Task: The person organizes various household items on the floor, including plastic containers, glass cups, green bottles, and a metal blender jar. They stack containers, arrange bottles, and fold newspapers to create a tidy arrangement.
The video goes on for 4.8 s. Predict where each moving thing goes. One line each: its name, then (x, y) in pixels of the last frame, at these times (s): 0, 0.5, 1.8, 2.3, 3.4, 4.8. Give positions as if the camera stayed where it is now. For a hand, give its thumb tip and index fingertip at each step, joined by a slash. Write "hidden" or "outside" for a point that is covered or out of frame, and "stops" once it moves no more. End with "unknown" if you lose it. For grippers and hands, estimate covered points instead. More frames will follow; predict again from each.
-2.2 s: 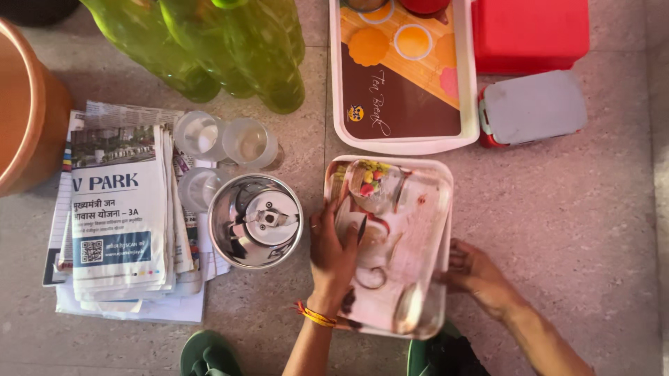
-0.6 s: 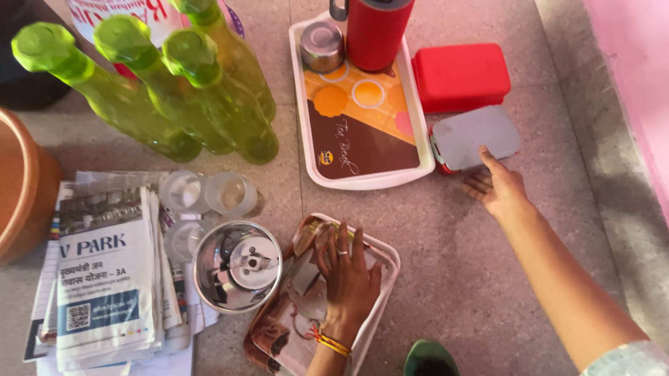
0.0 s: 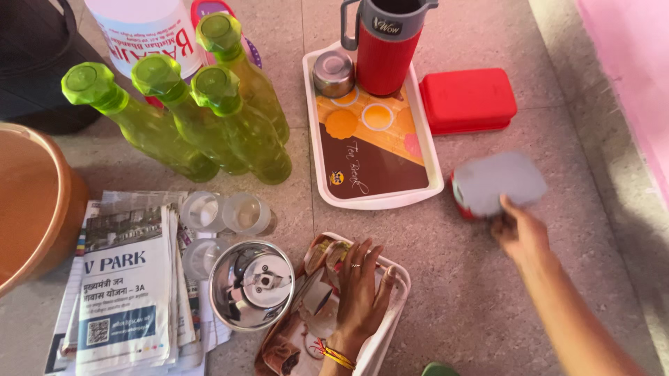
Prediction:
grey clip-on lid: (500, 183) (452, 254) (395, 255) (396, 254) (399, 269) (400, 253)
small red lunch box base: (465, 201) (424, 228) (371, 217) (372, 217) (398, 230) hidden
left hand: (392, 272)/(377, 246) (410, 259)/(403, 242) (376, 248)/(363, 245) (377, 247)/(368, 254) (381, 241)/(374, 233) (359, 241)/(346, 246)
right hand: (503, 199)/(505, 200) (475, 267)/(467, 246) (417, 260)/(417, 232) (418, 256)/(420, 231) (418, 247)/(422, 233) (438, 236)/(442, 240)

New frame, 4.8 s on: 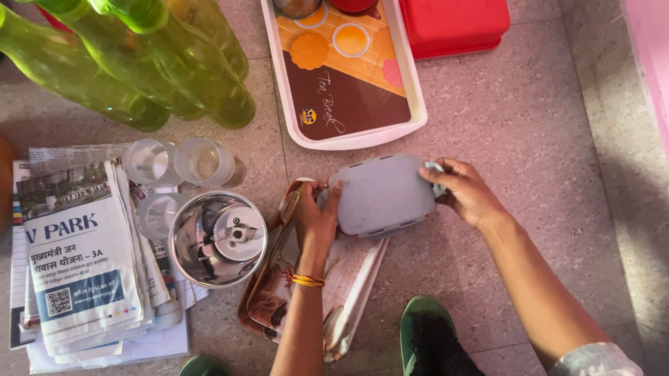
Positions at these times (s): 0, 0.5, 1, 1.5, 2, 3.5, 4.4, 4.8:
grey clip-on lid: (385, 194) (428, 127) (434, 130) (418, 123) (416, 99) outside outside outside
small red lunch box base: hidden (380, 194) (374, 178) (361, 163) (355, 156) outside outside outside
left hand: (339, 184)/(325, 189) (324, 171)/(325, 171) (342, 200)/(326, 168) (349, 186)/(322, 150) (351, 173)/(317, 148) outside outside outside
right hand: (424, 174)/(428, 177) (481, 131)/(480, 139) (481, 152)/(485, 141) (446, 156)/(442, 142) (445, 139)/(440, 122) outside outside outside

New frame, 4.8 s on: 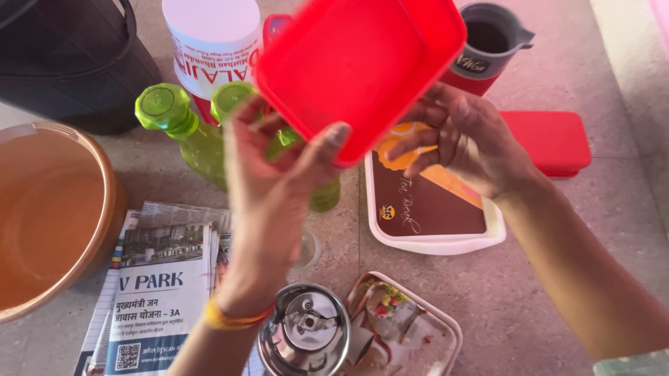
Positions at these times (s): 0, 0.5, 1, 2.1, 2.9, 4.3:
grey clip-on lid: (347, 87) (356, 85) (356, 85) (356, 85) (317, 86) (354, 104)
small red lunch box base: (358, 73) (457, 105) (430, 83) (356, 61) (330, 78) (370, 76)
large red plastic container: (544, 142) (544, 142) (544, 142) (544, 142) (544, 142) (568, 128)
white Tea Break tray: (431, 172) (431, 172) (443, 169) (458, 202) (462, 214) (479, 208)
left hand: (337, 131)/(277, 90) (434, 199)/(405, 135) (400, 112)/(394, 106) (342, 91)/(335, 89) (315, 106)/(310, 89) (423, 232)/(409, 204)
right hand: (462, 100)/(403, 90) (503, 97)/(478, 106) (462, 261)/(462, 240) (534, 289)/(528, 260) (561, 297)/(542, 267) (542, 145)/(598, 111)

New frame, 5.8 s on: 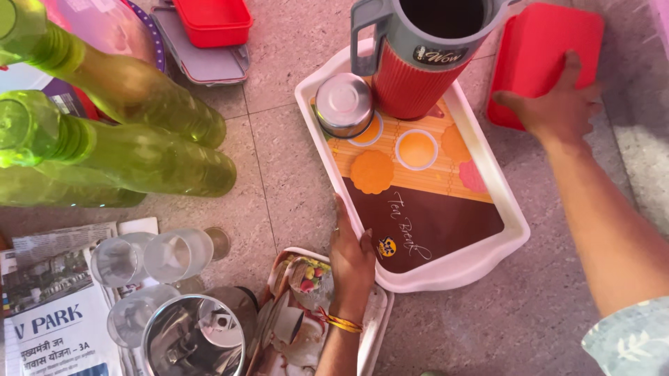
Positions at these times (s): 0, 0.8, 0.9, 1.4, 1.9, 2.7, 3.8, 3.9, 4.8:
large red plastic container: (547, 65) (600, 181) (580, 205) (435, 277) (381, 296) (347, 294) (375, 286) (375, 277) (375, 243)
translucent rectangular lid: hidden (594, 216) (574, 255) outside outside outside (479, 360) (506, 350) (533, 277)
white Tea Break tray: (410, 169) (432, 173) stops
left hand: (368, 233)/(337, 196) (383, 260)/(370, 217) (398, 270)/(385, 235) (363, 304)/(389, 283) (304, 334)/(356, 278) (335, 309)/(361, 272) (365, 325)/(382, 288) (353, 312)/(380, 289) (365, 295)/(360, 262)
right hand: (498, 101)/(577, 51) (648, 239)/(589, 178) (638, 277)/(559, 208) (516, 321)/(446, 341) (466, 351)/(429, 324) outside/(419, 349) (578, 348)/(515, 321) (606, 346)/(544, 293) (613, 297)/(571, 267)

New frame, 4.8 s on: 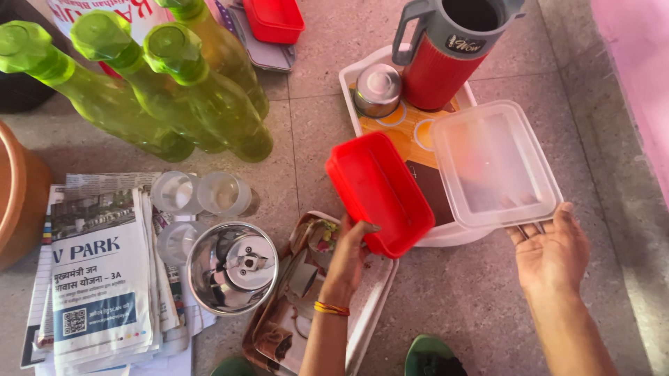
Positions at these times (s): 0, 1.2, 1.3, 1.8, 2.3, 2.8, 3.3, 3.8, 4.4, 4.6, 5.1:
large red plastic container: (379, 193) (411, 194) (408, 188) (405, 177) (398, 187) (394, 190) (412, 164) (408, 124) (335, 10) outside outside
translucent rectangular lid: (494, 164) (359, 100) (344, 77) (321, 21) (299, 24) (293, 16) (318, 21) stops
left hand: (371, 225)/(367, 206) (336, 146)/(325, 113) (329, 122)/(312, 95) (307, 48)/(292, 30) (287, 43)/(276, 32) (294, 45)/(270, 31) (383, 141)/(376, 129) (413, 183)/(391, 157) (348, 80)/(325, 77) (324, 27)/(297, 27) outside
right hand: (571, 202)/(539, 190) (476, 220)/(458, 205) (475, 216)/(458, 205) (478, 189)/(468, 185) (466, 186)/(460, 188) (444, 202)/(445, 193) (454, 192)/(449, 193) (453, 169)/(448, 164) (378, 65)/(379, 41) (344, 30)/outside (300, 41)/(310, 5)

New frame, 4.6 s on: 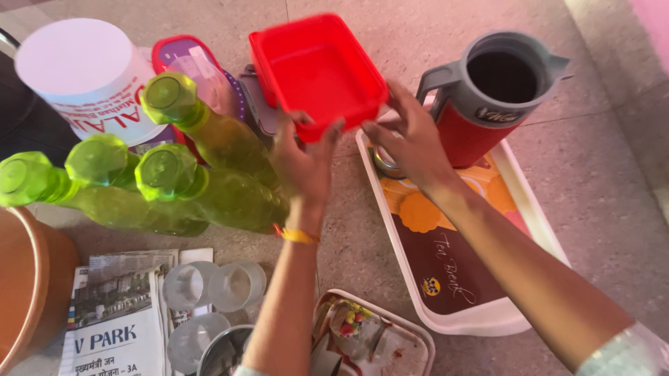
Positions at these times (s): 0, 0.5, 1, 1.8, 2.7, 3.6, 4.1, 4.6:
large red plastic container: (322, 75) (238, 56) (219, 78) (249, 78) (266, 102) stops
small steel cup: (387, 160) (387, 160) (387, 160) (387, 160) (383, 160) (407, 266) (267, 364) outside
left hand: (342, 121)/(311, 118) (217, 74)/(235, 67) (219, 101)/(252, 90) (232, 103)/(264, 96) (314, 177)/(331, 170) (422, 322)/(425, 310) outside outside
right hand: (365, 123)/(384, 76) (315, 125)/(325, 81) (322, 147)/(325, 119) (342, 157)/(341, 131) (376, 185)/(375, 139) (423, 305)/(417, 256) (369, 362)/(350, 316) outside/(326, 348)

